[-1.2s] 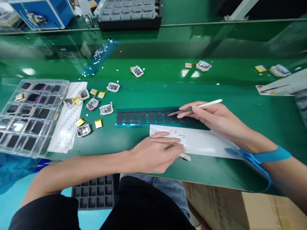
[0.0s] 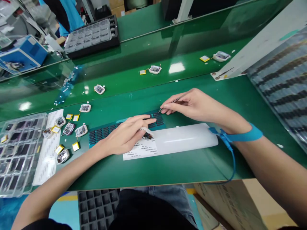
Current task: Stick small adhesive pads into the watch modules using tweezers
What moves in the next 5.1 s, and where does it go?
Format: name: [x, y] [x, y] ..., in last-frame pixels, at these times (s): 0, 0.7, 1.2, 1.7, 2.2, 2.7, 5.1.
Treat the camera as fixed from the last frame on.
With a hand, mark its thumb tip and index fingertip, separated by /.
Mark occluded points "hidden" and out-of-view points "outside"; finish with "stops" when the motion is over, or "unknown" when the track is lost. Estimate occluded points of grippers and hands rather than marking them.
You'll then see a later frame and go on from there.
metal tweezers: [174, 102] [176, 102] [150, 150] [145, 151] [150, 155] [149, 152] hidden
white watch module with battery: [147, 133] [134, 129] [116, 118] [114, 124] [118, 127] [119, 125] [57, 100]
left hand: [144, 132]/[149, 134] [128, 122]/[134, 122] [118, 117]/[116, 119] [123, 123]/[113, 128] [126, 125]/[116, 131] [126, 125]/[121, 114] unknown
right hand: [164, 106]/[164, 116] [164, 103]/[153, 100] [145, 134]/[119, 136] [147, 140]/[121, 139] [148, 141]/[126, 141] [147, 145]/[123, 139] unknown

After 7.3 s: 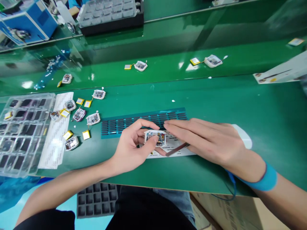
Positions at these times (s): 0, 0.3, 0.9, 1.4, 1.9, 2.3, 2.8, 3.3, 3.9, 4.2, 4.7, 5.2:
metal tweezers: [179, 148] [172, 157] [173, 134] [211, 121] [206, 125] [211, 123] [211, 122] [199, 121] [239, 120] [219, 111] [219, 106] [241, 98]
white watch module with battery: [155, 138] [155, 139] [155, 143] [162, 149] [166, 153] [168, 151] [162, 139] [163, 141] [163, 139] [177, 145] [178, 129] [184, 136]
left hand: [164, 137]/[158, 130] [161, 139]/[157, 134] [162, 141]/[157, 141] [172, 151]/[169, 147] [166, 152]/[173, 147] [166, 150]/[174, 147] [167, 146]/[174, 134] [168, 152]/[173, 133] [163, 139]/[169, 130] [171, 143]/[185, 144] [171, 126]/[180, 124] [180, 136]/[184, 136]
right hand: [182, 133]/[165, 128] [175, 140]/[162, 131] [162, 136]/[161, 138] [192, 117]/[187, 139] [201, 118]/[196, 140] [205, 117]/[197, 136] [194, 118]/[189, 129] [185, 120]/[181, 129] [209, 115]/[197, 125] [209, 110]/[203, 120] [211, 105]/[205, 116] [211, 98]/[199, 96]

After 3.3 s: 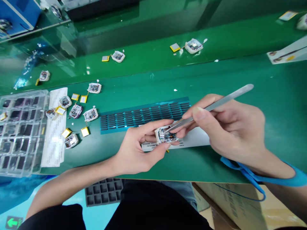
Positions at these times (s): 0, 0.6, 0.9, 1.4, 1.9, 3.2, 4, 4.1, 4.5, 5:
metal tweezers: [207, 110] [257, 106] [228, 97] [228, 92] [260, 79] [197, 150] [202, 144] [205, 144] [201, 140] [191, 145]
white watch module with battery: [166, 135] [170, 135] [196, 147] [192, 123] [206, 136] [144, 104] [151, 105] [153, 104] [80, 65] hidden
white watch module with battery: [118, 57] [118, 57] [118, 57] [118, 57] [118, 57] [118, 57] [118, 57] [118, 57] [118, 57] [86, 55]
left hand: [171, 145]/[176, 125] [165, 132]/[172, 122] [174, 136]/[189, 137] [173, 118]/[183, 115] [183, 128]/[188, 128] [157, 104]/[136, 114] [155, 108]/[147, 98] [158, 109]/[148, 98] [85, 68]/[81, 62] [95, 66]/[92, 66]
right hand: [190, 110]/[185, 120] [219, 103]/[204, 115] [217, 97]/[209, 109] [218, 92]/[210, 105] [221, 82]/[208, 81] [192, 138]/[170, 134] [188, 132]/[177, 125] [188, 130]/[180, 124] [193, 127]/[185, 122] [190, 131]/[170, 131]

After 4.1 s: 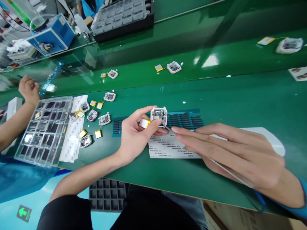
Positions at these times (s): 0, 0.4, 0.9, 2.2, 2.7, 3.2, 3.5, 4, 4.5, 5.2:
metal tweezers: [208, 157] [205, 152] [196, 157] [196, 155] [209, 151] [209, 166] [221, 164] [216, 139] [197, 164] [189, 141]
white watch module with battery: [159, 117] [102, 78] hidden [87, 91] stops
white watch module with battery: [113, 74] [113, 74] [109, 76] [168, 141] [171, 145] [173, 147] [170, 146] [171, 146] [169, 143] [169, 148]
left hand: [165, 120]/[157, 109] [104, 80]/[102, 75] [112, 78]/[110, 78] [175, 141]/[176, 130] [182, 145]/[181, 140] [188, 151]/[183, 144] [189, 151]/[182, 145] [189, 149]/[180, 142] [182, 146]/[169, 138] [176, 146]/[169, 146]
right hand: [195, 143]/[183, 136] [200, 140]/[187, 134] [196, 144]/[176, 141] [188, 138]/[177, 140] [199, 133]/[183, 135] [194, 146]/[186, 132] [193, 142]/[183, 133] [210, 126]/[192, 115] [193, 149]/[178, 135] [178, 141]/[174, 143]

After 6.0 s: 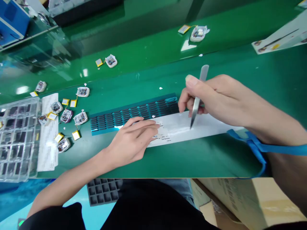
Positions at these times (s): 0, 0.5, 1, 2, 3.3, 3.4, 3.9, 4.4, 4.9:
metal tweezers: [199, 97] [186, 104] [177, 103] [184, 101] [221, 92] [235, 78] [211, 84] [200, 98] [241, 44]
white watch module with battery: [154, 136] [155, 134] [153, 135] [149, 137] [152, 139] [153, 137] [179, 131] [175, 117] [170, 129]
left hand: [151, 135]/[158, 136] [150, 134]/[159, 136] [150, 133]/[160, 134] [161, 145]/[165, 129] [152, 137]/[163, 130] [153, 134]/[163, 127] [167, 126]/[174, 121] [171, 111]/[172, 113] [173, 118]/[175, 119]
right hand: [180, 81]/[182, 114] [169, 115]/[174, 130] [160, 111]/[168, 127] [158, 114]/[161, 134] [191, 94]/[178, 114] [199, 82]/[189, 103] [189, 95]/[181, 104] [180, 102]/[171, 108] [193, 46]/[172, 55]

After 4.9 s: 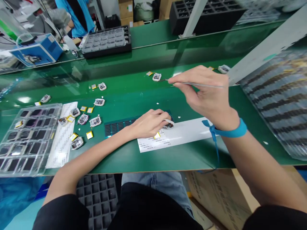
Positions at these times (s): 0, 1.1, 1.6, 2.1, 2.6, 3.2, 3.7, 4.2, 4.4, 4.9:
metal tweezers: [194, 84] [169, 134] [171, 137] [173, 131] [173, 131] [175, 130] [164, 123] [162, 127] [163, 130] [165, 126]
white watch module with battery: [168, 124] [138, 107] [139, 106] [140, 106] [114, 84] stops
white watch module with battery: [102, 86] [102, 86] [102, 86] [102, 86] [99, 89] [96, 92] [149, 120] [145, 123] [145, 124] [145, 128]
left hand: [169, 123]/[170, 125] [143, 112]/[136, 118] [147, 113]/[139, 117] [147, 113]/[140, 109] [107, 87]/[108, 85] [96, 90]/[92, 89] [153, 113]/[146, 116] [151, 118]/[148, 117] [149, 121]/[150, 118] [153, 124]/[151, 124]
right hand: [176, 82]/[167, 85] [161, 127]/[148, 117] [160, 128]/[147, 124] [158, 126]/[147, 116] [159, 122]/[149, 118] [159, 123]/[151, 118] [161, 117]/[156, 121] [154, 121]/[150, 119] [157, 121]/[151, 121] [158, 119]/[152, 122]

